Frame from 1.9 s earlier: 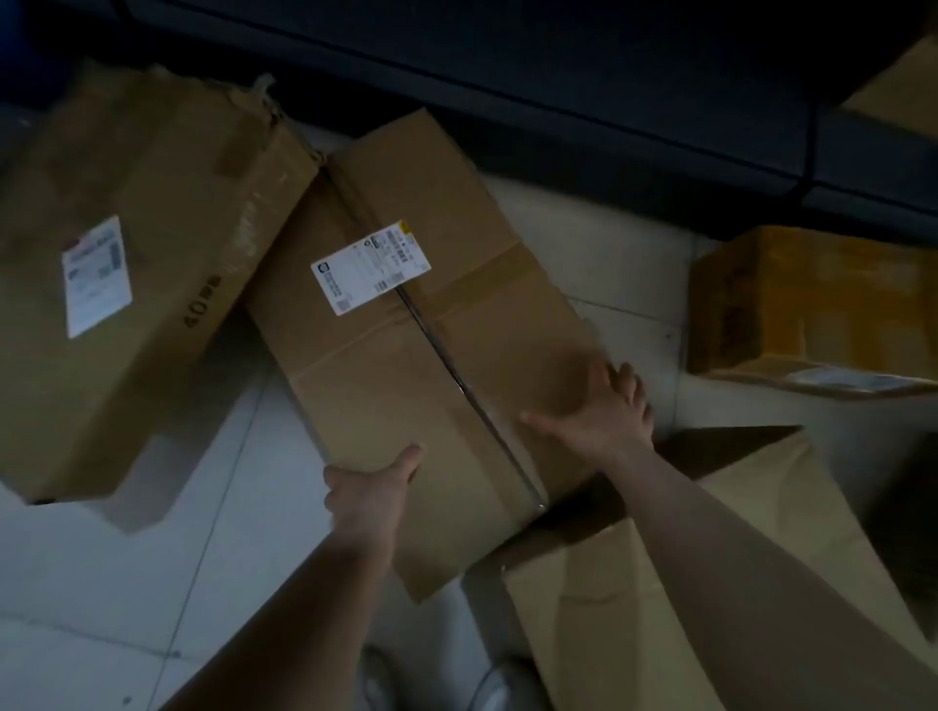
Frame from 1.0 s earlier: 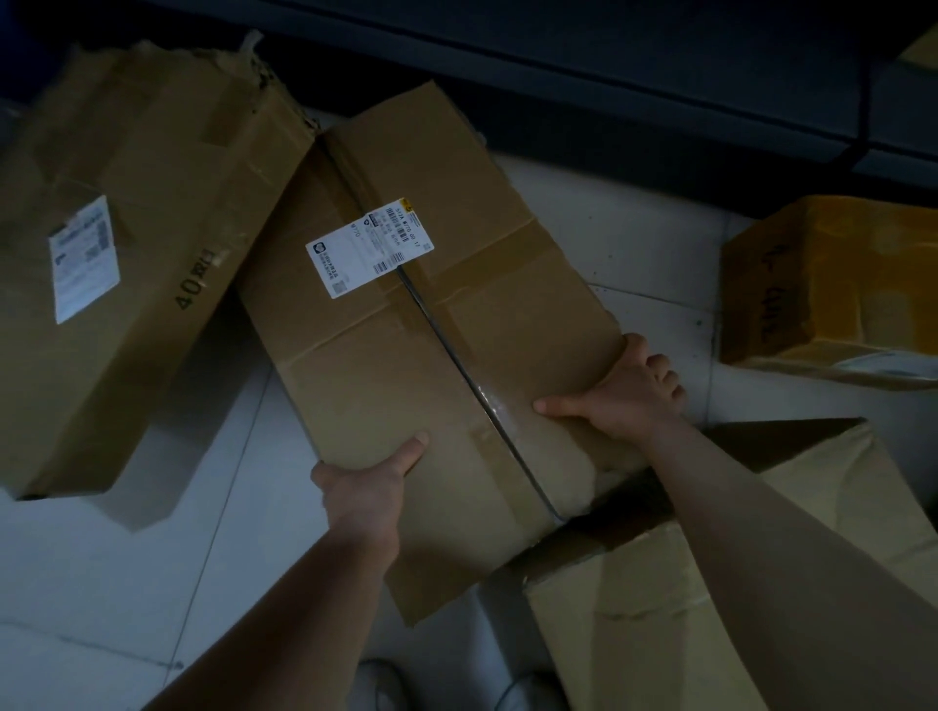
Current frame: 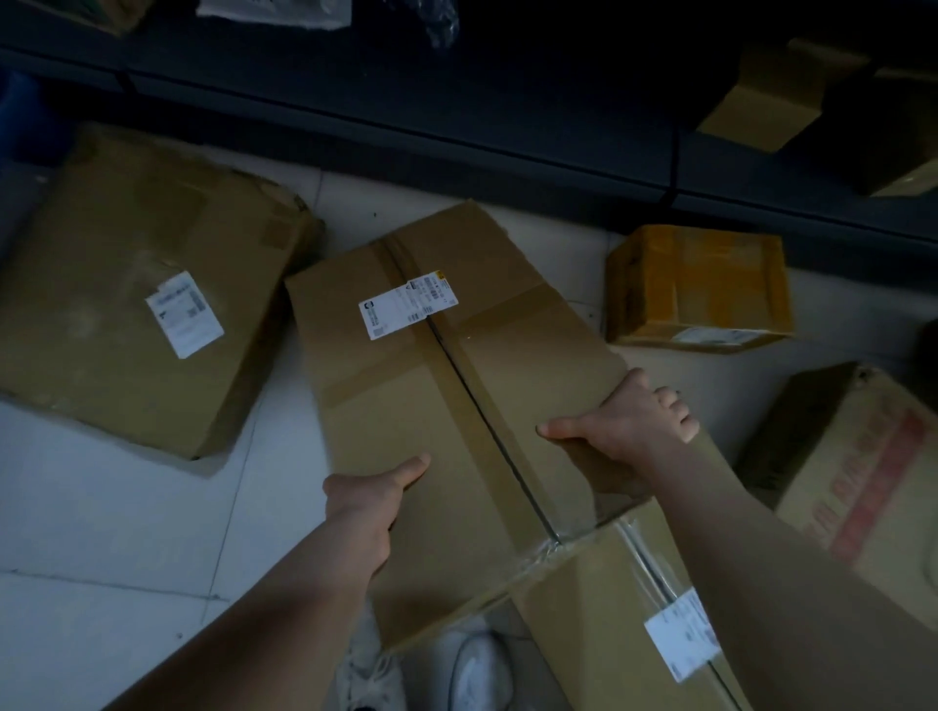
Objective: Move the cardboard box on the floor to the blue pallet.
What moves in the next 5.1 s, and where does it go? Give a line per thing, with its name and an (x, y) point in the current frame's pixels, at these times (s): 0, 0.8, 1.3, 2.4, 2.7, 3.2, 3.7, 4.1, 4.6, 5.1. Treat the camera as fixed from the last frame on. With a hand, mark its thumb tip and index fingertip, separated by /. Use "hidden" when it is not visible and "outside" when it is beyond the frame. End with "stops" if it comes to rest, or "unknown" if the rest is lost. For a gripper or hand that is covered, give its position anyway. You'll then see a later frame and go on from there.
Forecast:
large taped cardboard box with white label: (466, 410) (434, 457) outside outside outside outside outside outside outside outside
left hand: (440, 447)/(367, 475) (370, 561)/(271, 549) outside outside outside outside outside outside outside outside
right hand: (540, 431)/(638, 376) (566, 514)/(705, 413) outside/(203, 343) outside outside outside outside outside outside outside

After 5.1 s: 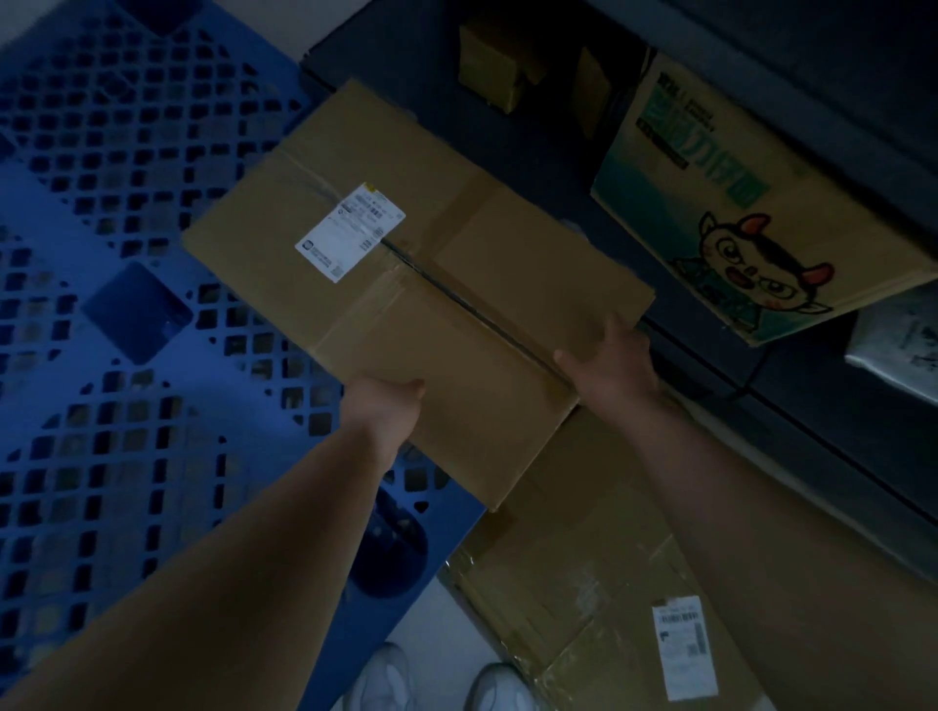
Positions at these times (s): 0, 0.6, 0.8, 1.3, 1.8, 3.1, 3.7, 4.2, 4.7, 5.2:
large taped cardboard box with white label: (425, 286) (372, 281) (372, 281) (372, 281) hidden hidden hidden hidden hidden hidden

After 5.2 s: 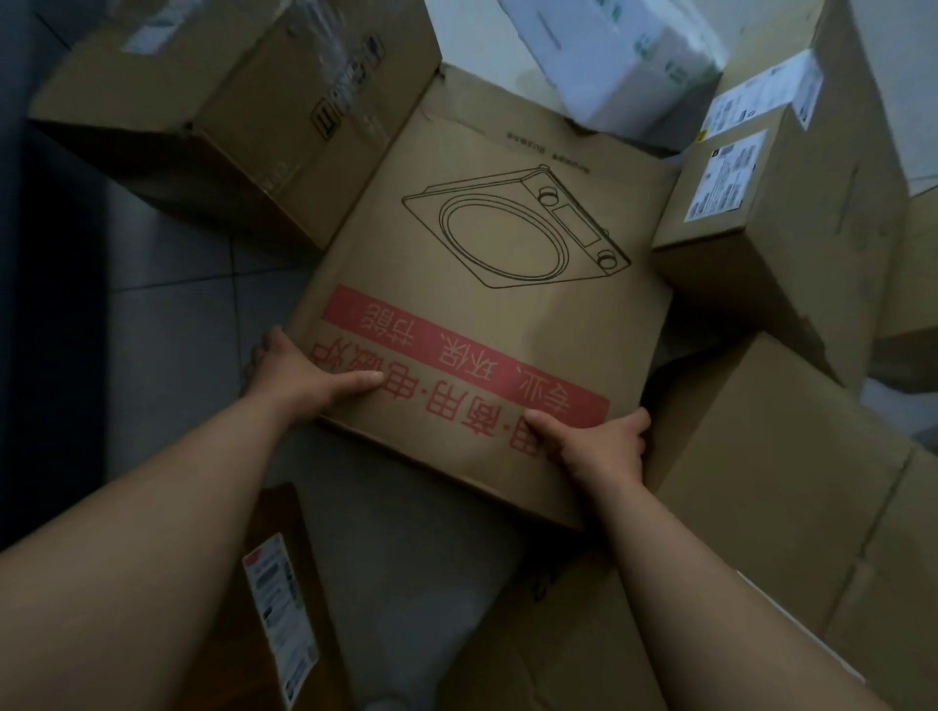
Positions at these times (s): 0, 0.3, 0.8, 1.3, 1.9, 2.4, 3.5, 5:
induction cooker box with red stripe: (487, 293) (489, 297) (475, 338) (528, 334) hidden hidden hidden hidden
left hand: (387, 372)/(294, 335) (394, 377)/(309, 339) (347, 379)/(227, 326) unknown
right hand: (528, 410)/(628, 407) (530, 400)/(622, 407) (554, 422)/(620, 446) outside unknown

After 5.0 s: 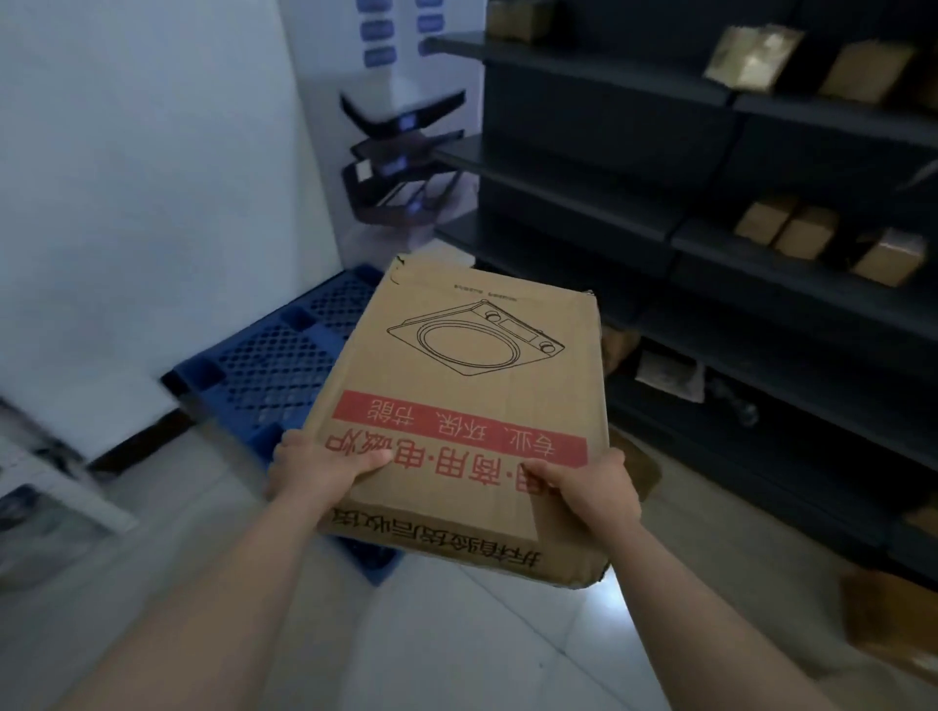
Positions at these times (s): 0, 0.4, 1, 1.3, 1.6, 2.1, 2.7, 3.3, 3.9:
induction cooker box with red stripe: (462, 410) (296, 405) (333, 372) (344, 369) (345, 375) (361, 393) (368, 394) (366, 392) (358, 381)
left hand: (392, 449)/(312, 446) (214, 429)/(162, 431) (277, 379)/(243, 381) (298, 374)/(269, 374) (306, 375)/(287, 371) (323, 396)/(309, 389) (326, 407)/(311, 397) (322, 409)/(306, 392) (337, 393)/(337, 386)
right hand: (524, 456)/(589, 459) (337, 439)/(408, 443) (357, 398)/(404, 408) (363, 392)/(401, 405) (355, 399)/(389, 417) (365, 422)/(393, 438) (363, 431)/(393, 439) (359, 429)/(389, 436) (369, 419)/(400, 421)

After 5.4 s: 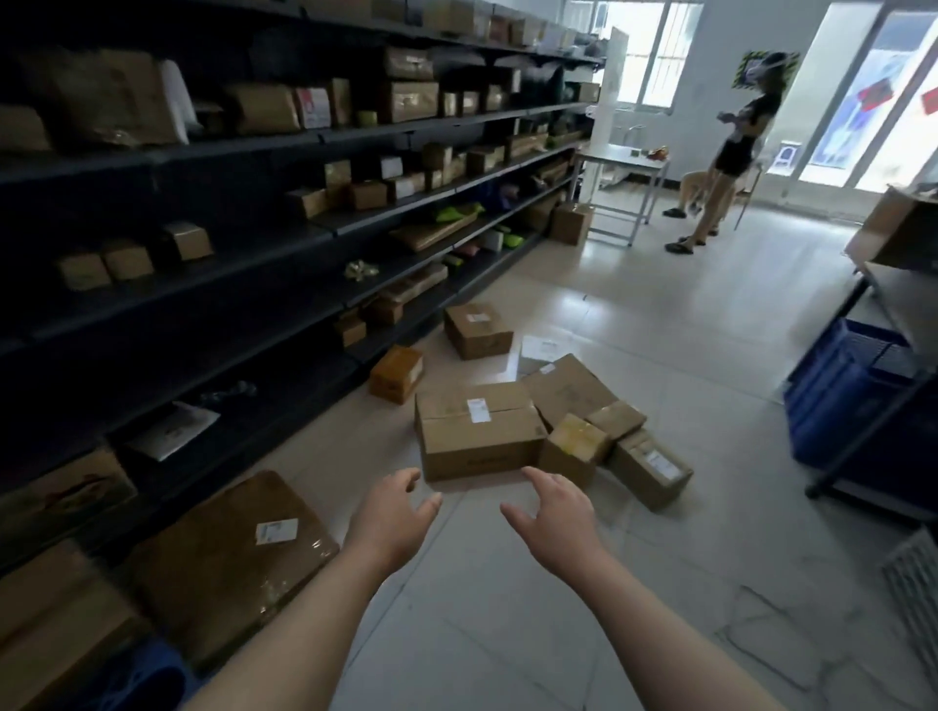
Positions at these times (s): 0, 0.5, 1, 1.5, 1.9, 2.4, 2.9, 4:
small creased cardboard box with black lettering and label: (649, 469) (649, 469) (649, 469) (649, 469) (649, 469) (649, 469) (649, 469) (663, 423)
left hand: (441, 493)/(419, 466) (564, 420)/(544, 407) (593, 350)/(583, 347) (659, 349)/(648, 350) (682, 349)/(673, 355) (661, 375)/(652, 383) (646, 438)/(631, 443) (653, 410)/(646, 417)
right hand: (503, 496)/(525, 460) (614, 435)/(631, 420) (640, 363)/(657, 362) (705, 363)/(719, 365) (727, 363)/(733, 367) (701, 379)/(705, 384) (676, 435)/(681, 437) (676, 401)/(681, 400)

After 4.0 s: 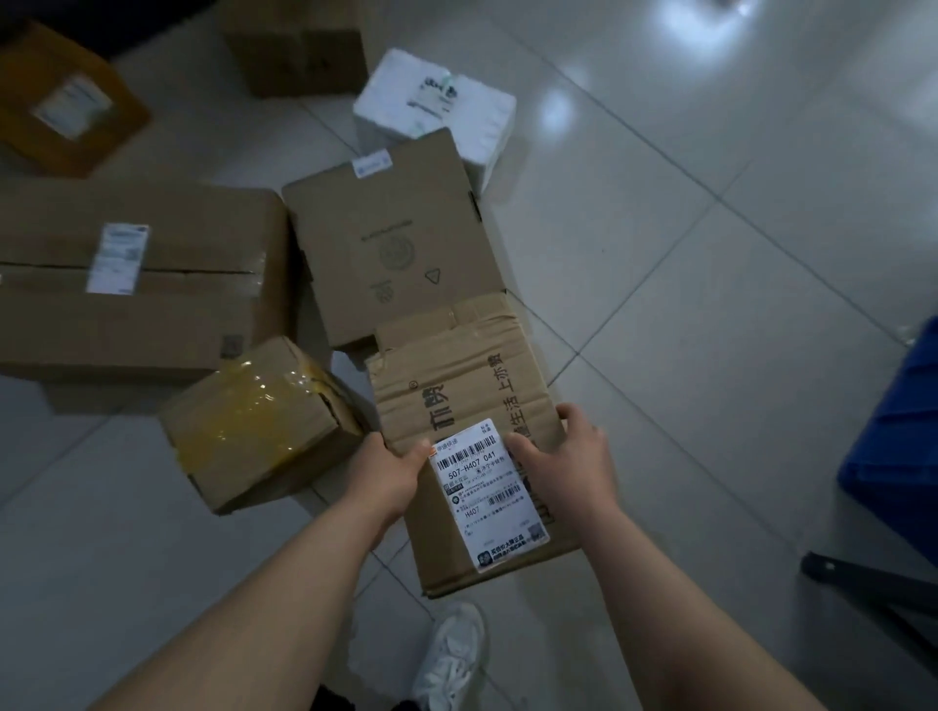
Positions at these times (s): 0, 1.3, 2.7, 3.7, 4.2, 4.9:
small creased cardboard box with black lettering and label: (469, 454) hidden outside outside outside outside

